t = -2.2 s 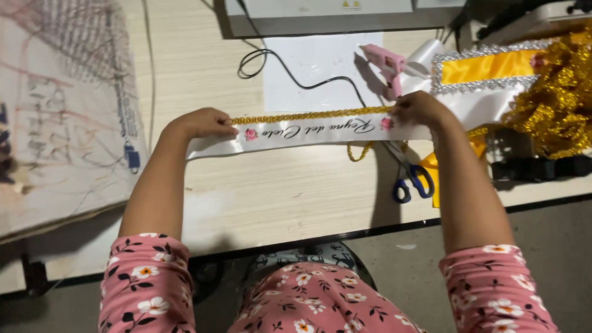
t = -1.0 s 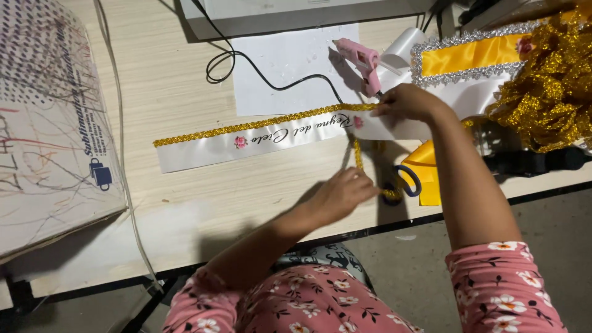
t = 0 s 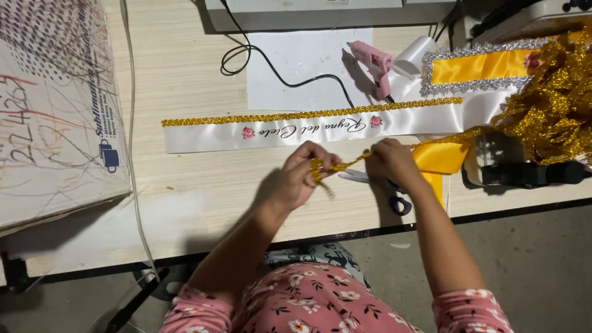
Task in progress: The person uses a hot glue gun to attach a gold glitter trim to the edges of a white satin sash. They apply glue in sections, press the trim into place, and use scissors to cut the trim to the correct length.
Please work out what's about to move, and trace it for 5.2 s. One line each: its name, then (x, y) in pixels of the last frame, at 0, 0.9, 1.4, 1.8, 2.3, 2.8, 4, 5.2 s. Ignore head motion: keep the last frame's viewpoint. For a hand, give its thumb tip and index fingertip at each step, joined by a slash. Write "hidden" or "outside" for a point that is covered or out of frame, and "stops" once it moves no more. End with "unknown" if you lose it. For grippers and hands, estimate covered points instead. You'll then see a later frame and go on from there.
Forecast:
gold glitter trim strip: (347, 165) (333, 167) (317, 165) (360, 178) (336, 167) (300, 164) (271, 163) (196, 205)
left hand: (317, 162)/(320, 156) (255, 179)/(253, 181) (380, 170)/(384, 158) (345, 184)/(353, 176) (254, 175)/(262, 162) (210, 191)/(216, 183) (173, 179)/(163, 178) (179, 211)/(170, 207)
right hand: (374, 159)/(374, 151) (421, 145)/(420, 148) (397, 157)/(394, 165) (407, 188)/(404, 181) (419, 162)/(417, 150) (395, 146)/(396, 145) (382, 142)/(382, 143) (244, 194)/(242, 194)

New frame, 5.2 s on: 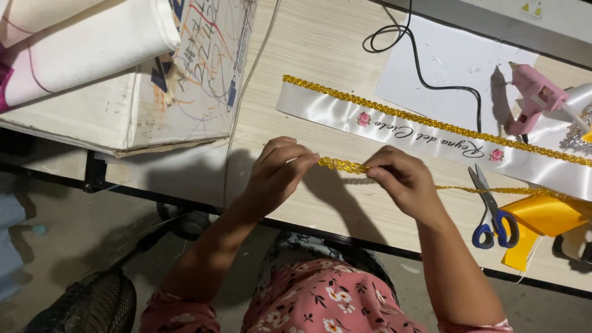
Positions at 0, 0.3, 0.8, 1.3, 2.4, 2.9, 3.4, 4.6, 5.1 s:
gold glitter trim strip: (356, 167) (366, 171) (374, 173) (376, 178) (391, 188) (389, 186) (389, 179) (365, 168) (367, 130)
left hand: (307, 163)/(316, 158) (316, 167)/(317, 159) (322, 171)/(331, 164) (324, 173)/(332, 170) (342, 196)/(341, 171) (336, 193)/(339, 172) (331, 180)/(326, 178) (311, 160)/(312, 158) (316, 132)/(320, 123)
right hand: (371, 172)/(367, 170) (381, 196)/(386, 168) (415, 172)/(411, 178) (419, 176)/(415, 181) (437, 196)/(442, 196) (434, 194)/(439, 193) (416, 192)/(425, 176) (412, 171)/(404, 177) (397, 147)/(396, 140)

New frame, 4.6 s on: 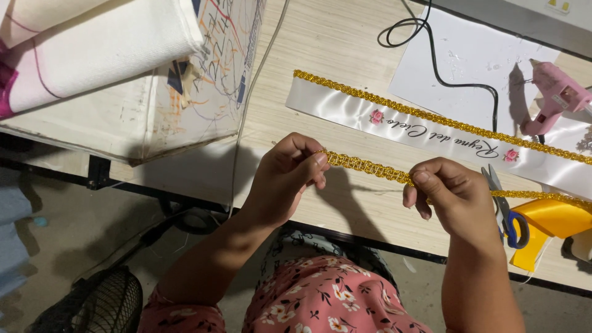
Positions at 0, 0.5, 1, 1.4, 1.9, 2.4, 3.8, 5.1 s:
gold glitter trim strip: (375, 168) (377, 130) (372, 122) (356, 125) (343, 118) (342, 116) (349, 118) (410, 151)
left hand: (320, 159)/(320, 157) (324, 129)/(328, 120) (324, 120)/(325, 108) (299, 121)/(298, 108) (290, 100)/(289, 96) (290, 100)/(286, 90) (313, 124)/(311, 104) (309, 128)/(313, 108)
right hand: (422, 173)/(413, 179) (407, 148)/(407, 140) (403, 142)/(403, 134) (375, 135)/(375, 130) (358, 121)/(360, 121) (354, 117)/(359, 117) (364, 123)/(367, 118) (428, 174)/(431, 166)

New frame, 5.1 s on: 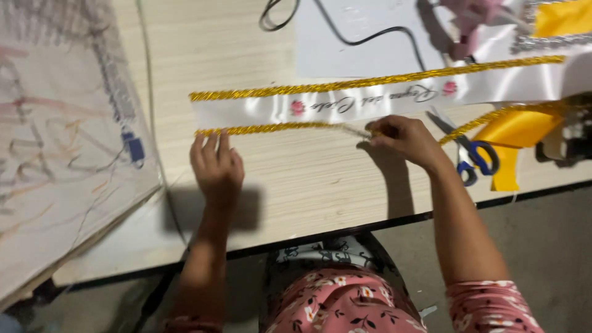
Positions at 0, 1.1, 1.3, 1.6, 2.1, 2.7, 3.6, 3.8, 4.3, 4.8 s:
gold glitter trim strip: (342, 128) (360, 138) (372, 149) (377, 149) (424, 145) (371, 148) (361, 125) (366, 123) (359, 123) (328, 131)
pink hot glue gun: (472, 17) (472, 17) (472, 17) (472, 17) (472, 17) (472, 17) (472, 17) outside outside outside
left hand: (231, 151)/(223, 132) (467, 135)/(473, 117) (540, 133)/(545, 114) (496, 139)/(487, 145) (401, 163)/(394, 165) (287, 176)/(287, 169) (219, 150)/(216, 144) (220, 151)/(220, 144) (225, 154)/(222, 151) (226, 152)/(220, 148)
right hand: (373, 142)/(374, 130) (555, 124)/(554, 126) (552, 129)/(551, 137) (553, 133)/(560, 136) (506, 142)/(514, 110) (492, 140)/(490, 145) (475, 44)/(495, 36) (456, 15)/outside (453, 4)/(470, 1) (374, 0)/(382, 15)

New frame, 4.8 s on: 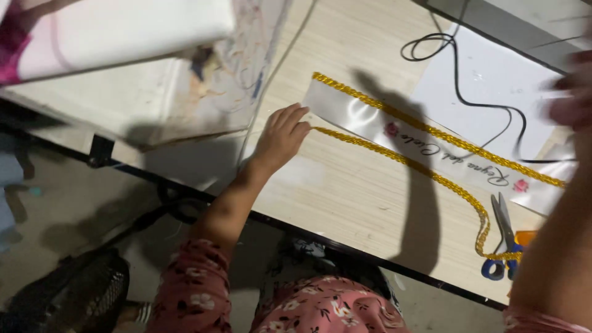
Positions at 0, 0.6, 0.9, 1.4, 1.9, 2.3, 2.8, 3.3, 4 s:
gold glitter trim strip: (412, 164) (373, 154) (373, 162) (371, 169) (372, 162) stops
pink hot glue gun: (574, 97) (357, 96) (356, 102) (343, 101) (332, 99) (336, 98) (343, 101) (356, 107) (374, 118)
left hand: (307, 131)/(305, 126) (299, 129)/(302, 124) (291, 133)/(298, 127) (291, 128)/(294, 130) (298, 92)/(295, 85) (313, 87)/(304, 71) (311, 89)/(303, 73) stops
right hand: (525, 87)/(516, 101) (360, 106)/(355, 106) (359, 113)/(359, 112) (347, 113)/(353, 112) (338, 111)/(346, 107) (341, 112)/(353, 109) (347, 115)/(358, 113) (358, 121)/(372, 124) (375, 132)/(387, 132)

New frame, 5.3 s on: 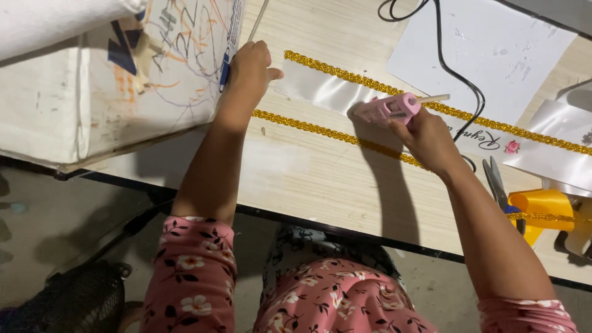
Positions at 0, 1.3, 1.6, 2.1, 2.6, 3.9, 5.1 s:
gold glitter trim strip: (388, 152) (388, 152) (381, 145) (381, 158) (346, 134) (343, 126) (343, 125)
pink hot glue gun: (390, 109) (561, 77) (558, 62) stops
left hand: (278, 75)/(264, 63) (257, 84)/(258, 77) (238, 103)/(239, 97) (259, 113)/(261, 109) (262, 107)/(260, 104) (256, 109)/(255, 100) (305, 139)/(299, 107)
right hand: (391, 126)/(403, 126) (545, 79)/(558, 66) (325, 123)/(323, 109) (321, 137)/(321, 132) (361, 136)/(359, 137) (350, 127)/(360, 130) (349, 125)/(360, 128)

